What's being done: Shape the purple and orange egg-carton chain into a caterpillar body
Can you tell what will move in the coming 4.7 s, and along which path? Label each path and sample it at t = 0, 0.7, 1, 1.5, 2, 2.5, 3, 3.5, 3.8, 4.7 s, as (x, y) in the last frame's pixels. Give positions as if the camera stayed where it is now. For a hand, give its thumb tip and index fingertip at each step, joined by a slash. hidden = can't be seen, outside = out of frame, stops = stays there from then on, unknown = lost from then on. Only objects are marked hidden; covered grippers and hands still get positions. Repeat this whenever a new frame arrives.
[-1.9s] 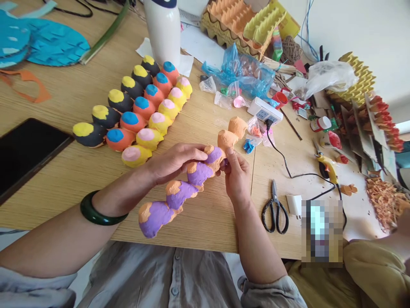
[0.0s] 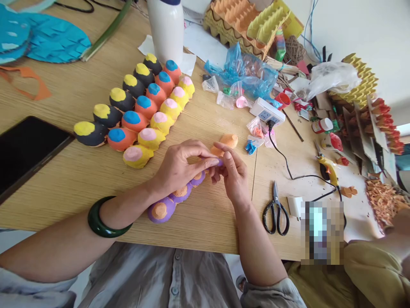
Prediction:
small lump of purple clay: (220, 163) (219, 160) (220, 161) (217, 157) (216, 153) (218, 161) (215, 156) (218, 158) (221, 160) (228, 167)
left hand: (221, 159)/(219, 165) (219, 156)/(220, 161) (221, 158)/(223, 158) (221, 155)/(222, 153) (221, 156)/(220, 154) (219, 155)/(218, 157) (221, 157)/(217, 157) (220, 159)/(218, 158) (211, 145)/(206, 148) (219, 153)/(214, 161)
right hand: (224, 151)/(214, 145) (224, 151)/(214, 155) (223, 154)/(215, 168) (222, 154)/(212, 169) (221, 154)/(210, 168) (224, 152)/(210, 168) (223, 153)/(209, 169) (221, 154)/(211, 165) (227, 153)/(223, 158) (214, 158)/(213, 161)

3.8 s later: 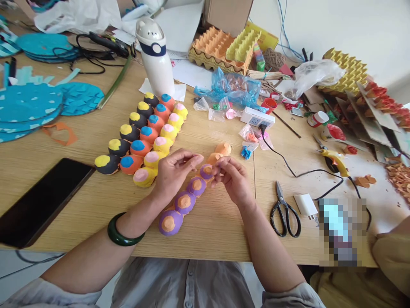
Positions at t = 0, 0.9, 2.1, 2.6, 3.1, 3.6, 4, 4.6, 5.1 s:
purple and orange egg-carton chain: (197, 186) (197, 186) (192, 191) (190, 195) (192, 199) (192, 200) (191, 200) (191, 200) (189, 197)
small lump of purple clay: (215, 169) (223, 173) hidden hidden hidden hidden hidden hidden (218, 171)
left hand: (204, 156)/(201, 160) (211, 162)/(210, 170) (209, 162)/(207, 150) (207, 162)/(208, 151) (209, 166)/(213, 152) (215, 169)/(216, 156) (216, 170)/(216, 158) (212, 165)/(212, 154) (209, 161)/(211, 150)
right hand: (219, 161)/(217, 166) (208, 167)/(208, 170) (219, 157)/(220, 161) (213, 164)/(212, 168) (213, 167)/(210, 170) (213, 167)/(210, 170) (213, 167)/(211, 167) (218, 158)/(217, 161) (213, 157)/(215, 170)

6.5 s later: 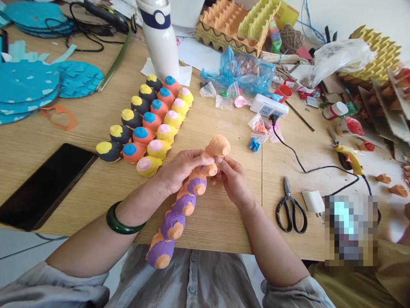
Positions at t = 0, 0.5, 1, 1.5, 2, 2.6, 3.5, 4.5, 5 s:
purple and orange egg-carton chain: (190, 197) (201, 200) (203, 200) (205, 199) (205, 198) (202, 199) (192, 185) stops
small lump of purple clay: hidden hidden hidden hidden hidden hidden (230, 157) (219, 161) (221, 163)
left hand: (219, 156)/(214, 168) (220, 158)/(221, 164) (222, 169)/(222, 161) (218, 159)/(222, 163) (221, 172)/(222, 161) (218, 168)/(219, 165) (213, 157)/(211, 142) (218, 158)/(221, 157) (219, 161)/(221, 158)
right hand: (215, 156)/(214, 168) (223, 150)/(221, 165) (221, 147)/(221, 161) (223, 147)/(224, 161) (222, 147)/(226, 164) (221, 145)/(228, 164) (222, 154)/(225, 152) (220, 151)/(214, 170) (222, 148)/(217, 174)

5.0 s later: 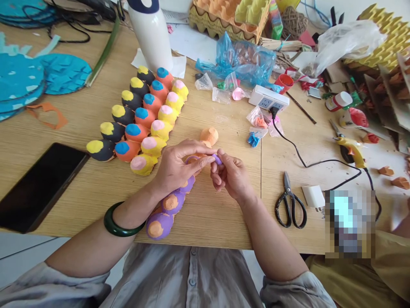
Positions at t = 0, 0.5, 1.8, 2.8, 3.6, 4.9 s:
left hand: (216, 158)/(217, 155) (213, 151)/(217, 147) (214, 153)/(213, 156) (214, 155)/(211, 157) (210, 144)/(208, 149) (205, 147)/(203, 138)
right hand: (218, 144)/(214, 171) (216, 149)/(211, 161) (214, 151)/(211, 163) (215, 151)/(212, 164) (217, 151)/(215, 155) (205, 153)/(206, 159)

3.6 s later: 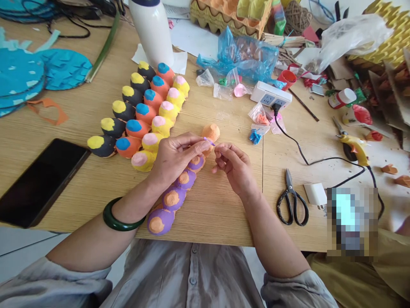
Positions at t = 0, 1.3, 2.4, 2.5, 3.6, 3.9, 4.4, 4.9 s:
purple and orange egg-carton chain: (186, 179) (188, 180) (199, 181) (198, 181) (193, 183) (191, 183) (191, 184) (201, 190)
small lump of purple clay: (217, 148) hidden hidden hidden hidden hidden (227, 164) (231, 164)
left hand: (211, 140)/(210, 145) (207, 143)/(205, 135) (209, 147)/(210, 131) (210, 149)/(210, 131) (211, 148)/(208, 135) (213, 148)/(212, 137) (215, 147)/(218, 144) (216, 152)/(214, 145)
right hand: (218, 147)/(217, 151) (206, 150)/(208, 155) (206, 147)/(210, 160) (206, 147)/(211, 161) (208, 148)/(213, 158) (210, 147)/(216, 156) (221, 139)/(223, 159) (224, 140)/(229, 161)

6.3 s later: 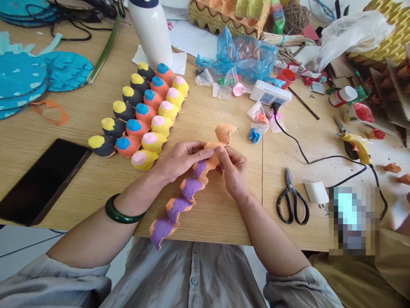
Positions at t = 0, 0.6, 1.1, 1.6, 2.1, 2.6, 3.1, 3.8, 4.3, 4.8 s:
purple and orange egg-carton chain: (193, 184) (187, 187) (187, 188) (197, 190) (216, 194) (223, 192) (222, 188) (219, 186) (222, 183) (216, 180)
left hand: (221, 149)/(216, 156) (215, 146)/(208, 158) (217, 146)/(211, 158) (218, 146)/(213, 157) (217, 153)/(215, 152) (217, 155)/(216, 145) (220, 152)/(214, 135) (213, 144)/(212, 130) (214, 147)/(214, 131) (208, 139)/(211, 131)
right hand: (217, 144)/(219, 166) (210, 151)/(214, 171) (207, 152)/(212, 168) (213, 145)/(216, 161) (220, 143)/(222, 158) (223, 141)/(222, 153) (226, 137)/(215, 150) (223, 139)/(217, 153) (224, 141)/(219, 152) (221, 140)/(220, 152)

